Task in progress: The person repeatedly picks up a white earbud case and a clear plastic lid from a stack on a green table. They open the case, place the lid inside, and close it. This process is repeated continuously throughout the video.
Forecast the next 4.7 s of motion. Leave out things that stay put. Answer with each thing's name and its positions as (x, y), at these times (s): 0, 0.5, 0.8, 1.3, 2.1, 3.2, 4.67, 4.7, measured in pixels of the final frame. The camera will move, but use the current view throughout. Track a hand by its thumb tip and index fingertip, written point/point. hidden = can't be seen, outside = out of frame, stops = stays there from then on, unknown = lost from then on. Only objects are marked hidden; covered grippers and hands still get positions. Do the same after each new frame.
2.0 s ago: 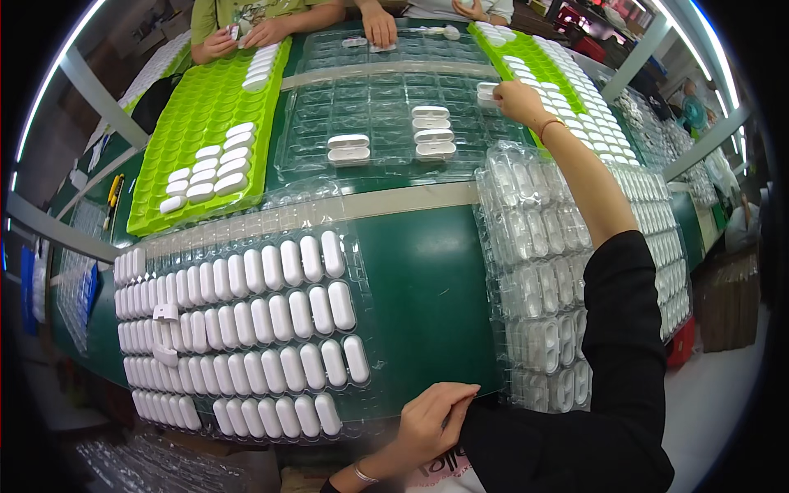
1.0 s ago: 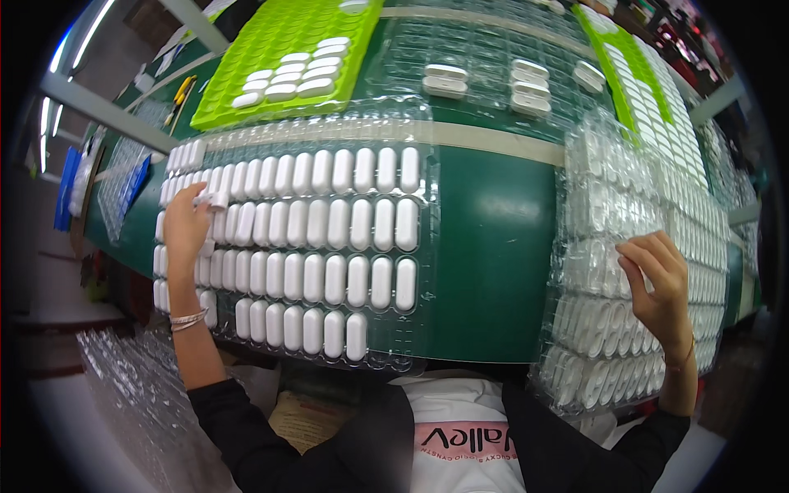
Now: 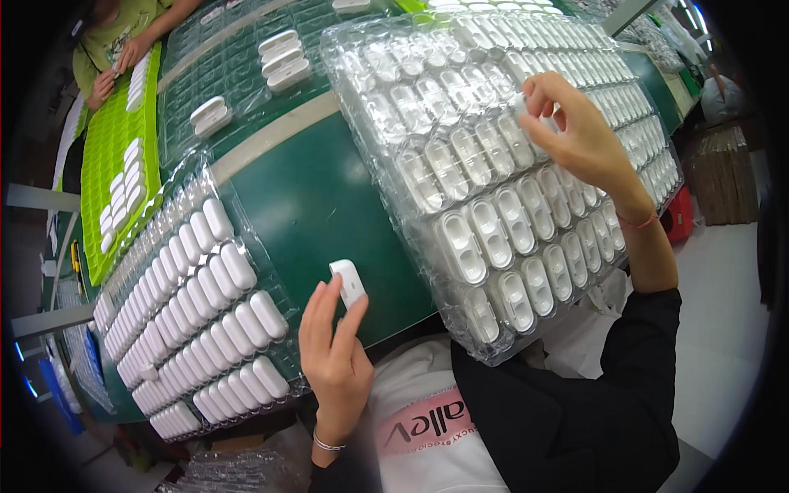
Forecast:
white earbud case shell: (348, 282) (357, 289) (339, 288) (356, 305) (364, 297) (379, 306) (391, 296) (391, 296)
white earbud case lid insert: (533, 113) (438, 196) (416, 196) (404, 247) (400, 245) (399, 247) (394, 255) (394, 255)
left hand: (352, 324)/(353, 300) (361, 291)/(337, 259) (341, 289)/(324, 259) (399, 314)/(360, 263) (374, 307)/(348, 263) (396, 326)/(348, 284) (402, 318)/(360, 278) (403, 317)/(361, 279)
right hand: (522, 116)/(533, 112) (455, 214)/(438, 193) (434, 240)/(418, 203) (423, 279)/(402, 249) (419, 270)/(401, 245) (419, 284)/(394, 251) (424, 276)/(403, 268) (424, 277)/(404, 268)

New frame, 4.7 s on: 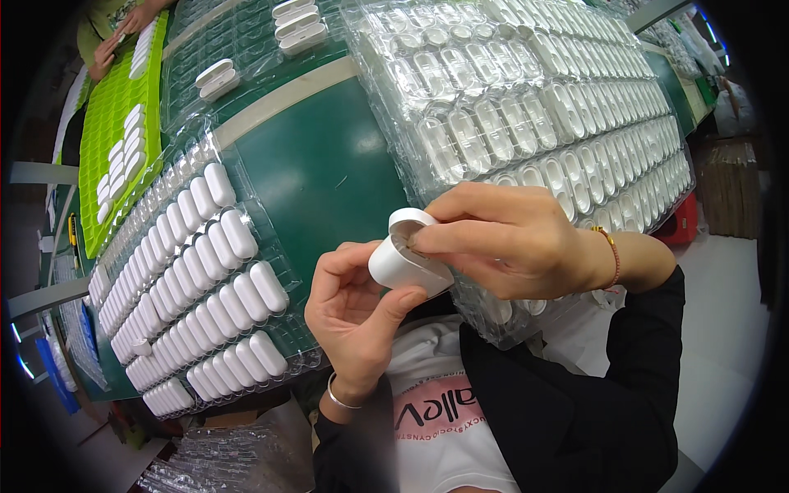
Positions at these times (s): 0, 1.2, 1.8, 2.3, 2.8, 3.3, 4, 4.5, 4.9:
white earbud case shell: (408, 269) (345, 236) outside stops
white earbud case lid insert: (413, 224) (342, 192) outside outside stops
white earbud case lid insert: hidden hidden hidden hidden hidden hidden (542, 41) (493, 2) (441, 46)
left hand: (420, 292)/(376, 248) (359, 260)/(312, 230) (386, 310)/(386, 298) (395, 326)/(393, 322) (248, 266)/(240, 257) (234, 235)/(221, 249) (235, 238)/(222, 250) (233, 237)/(219, 237) (239, 232)/(229, 242)
right hand: (444, 250)/(426, 238) (383, 255)/(362, 237) outside outside (419, 0)/outside (587, 38)/(582, 35) (541, 45)/(549, 45) (491, 3)/(502, 7) (428, 51)/(443, 47)

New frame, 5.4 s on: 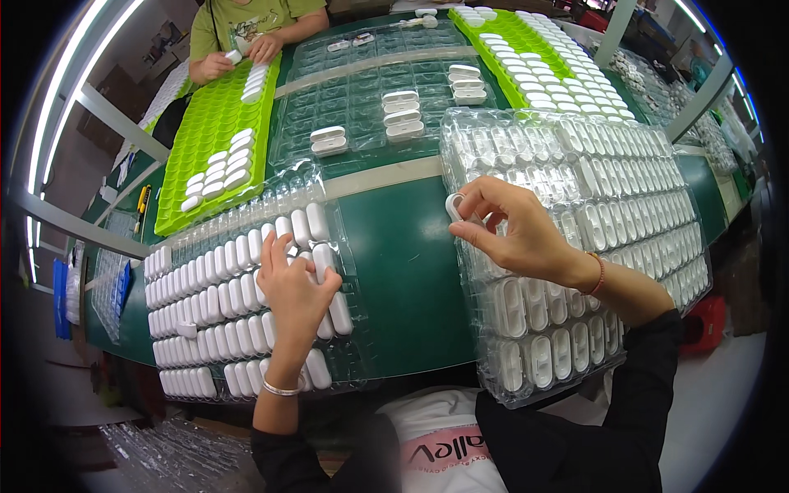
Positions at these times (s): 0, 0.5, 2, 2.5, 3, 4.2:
white earbud case shell: (324, 264) (372, 292) (407, 295) (401, 293) (417, 293) (422, 302)
white earbud case lid insert: (457, 210) (441, 241) (438, 264) (437, 264) (437, 268) (432, 273)
left hand: (323, 273)/(311, 275) (383, 307)/(367, 279) (413, 311)/(400, 270) (408, 307)/(393, 276) (415, 306)/(396, 266) (431, 317)/(410, 289)
right hand: (457, 230)/(470, 218) (450, 272)/(439, 243) (449, 294)/(429, 265) (448, 285)/(435, 263) (443, 282)/(436, 266) (451, 299)/(445, 282)

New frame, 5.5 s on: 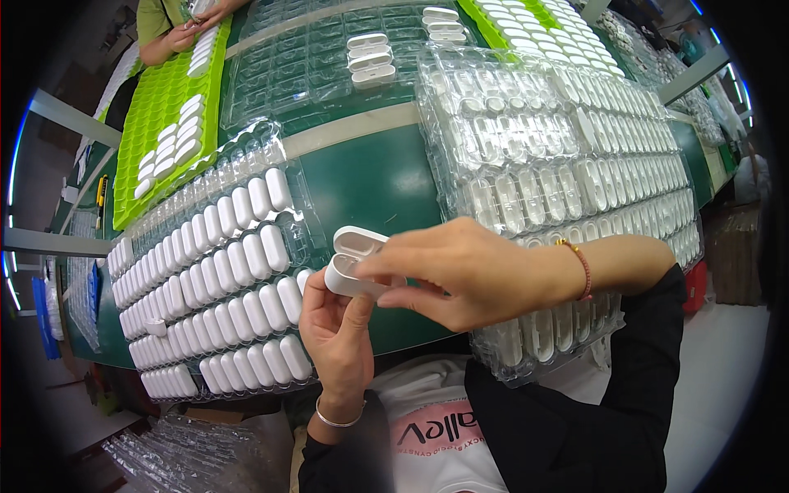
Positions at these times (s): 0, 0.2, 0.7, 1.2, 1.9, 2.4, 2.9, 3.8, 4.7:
white earbud case shell: (354, 277) (353, 188) (456, 47) stops
white earbud case lid insert: (360, 242) (353, 146) (453, 38) stops
white earbud case lid insert: hidden hidden hidden hidden (579, 122) (516, 120) (411, 177) (406, 192) (405, 192)
left hand: (362, 297)/(343, 257) (365, 292)/(339, 247) (340, 328)/(342, 305) (261, 245)/(258, 239) (276, 195)/(261, 157) (277, 196)/(266, 165) (278, 197)/(268, 161) (284, 207)/(277, 160) (272, 186)/(250, 154)
right hand: (385, 304)/(363, 281) (387, 202)/(381, 194) (467, 47)/(466, 45) (484, 21)/(488, 25) (574, 126)/(591, 129) (508, 138)/(526, 132) (418, 187)/(406, 177) (418, 198)/(404, 190) (417, 200)/(403, 189)

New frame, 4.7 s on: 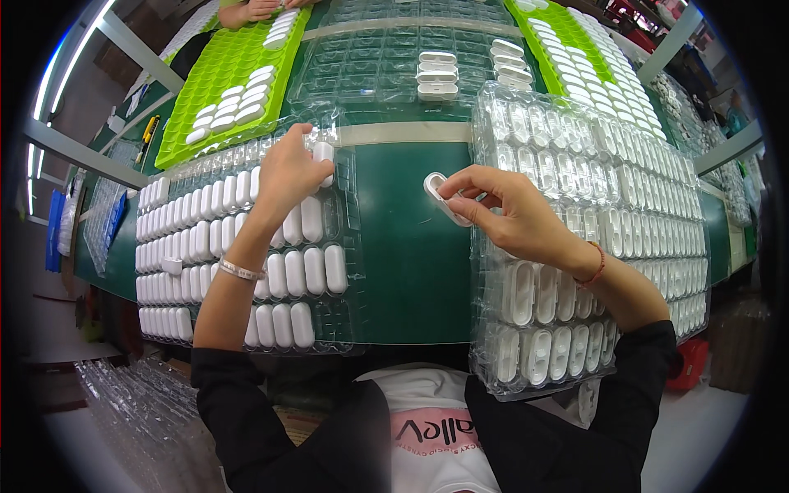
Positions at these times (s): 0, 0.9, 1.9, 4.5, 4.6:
white earbud case shell: (323, 163) (413, 238) (399, 242) (481, 39) (486, 41)
white earbud case lid insert: (446, 198) (438, 208) (434, 215) (483, 19) (486, 22)
left hand: (323, 165)/(309, 132) (411, 258)/(397, 217) (402, 264)/(386, 223) (369, 285)/(372, 274) (368, 287)/(372, 276)
right hand: (455, 208)/(444, 195) (448, 233)/(438, 207) (449, 240)/(434, 216) (497, 48)/(494, 42) (503, 47)/(502, 42)

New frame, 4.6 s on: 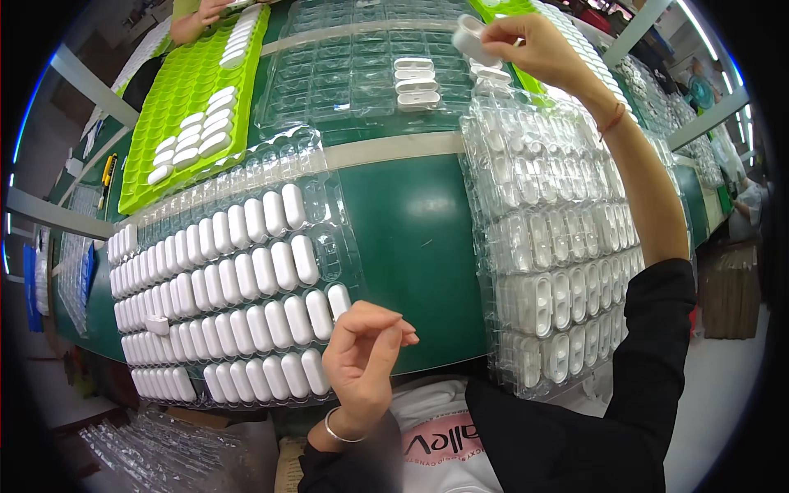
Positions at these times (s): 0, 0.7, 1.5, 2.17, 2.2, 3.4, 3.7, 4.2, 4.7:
white earbud case shell: (475, 47) (503, 96) (503, 96) (503, 96) (503, 96) (503, 96) hidden hidden hidden
white earbud case lid insert: (473, 26) (500, 87) (500, 87) (500, 87) (500, 87) (500, 87) hidden hidden hidden
white earbud case shell: (293, 206) (293, 206) (291, 209) (448, 305) (445, 303) (427, 299) (429, 300) (437, 304) (428, 302)
white earbud case lid insert: hidden hidden (620, 156) (479, 221) (473, 229) (448, 262) (454, 260) stops
left hand: (389, 328)/(392, 316) (344, 322)/(346, 311) (281, 227)/(267, 187) (439, 318)/(426, 270) (438, 317)/(424, 269) (417, 311)/(388, 271) (422, 316)/(391, 267) (432, 318)/(402, 271) (421, 317)/(392, 266)
right hand: (488, 51)/(485, 46) (512, 72)/(514, 75) (613, 150)/(615, 157) (498, 248)/(487, 217) (491, 259)/(480, 227) (453, 296)/(444, 264) (463, 292)/(453, 262) stops

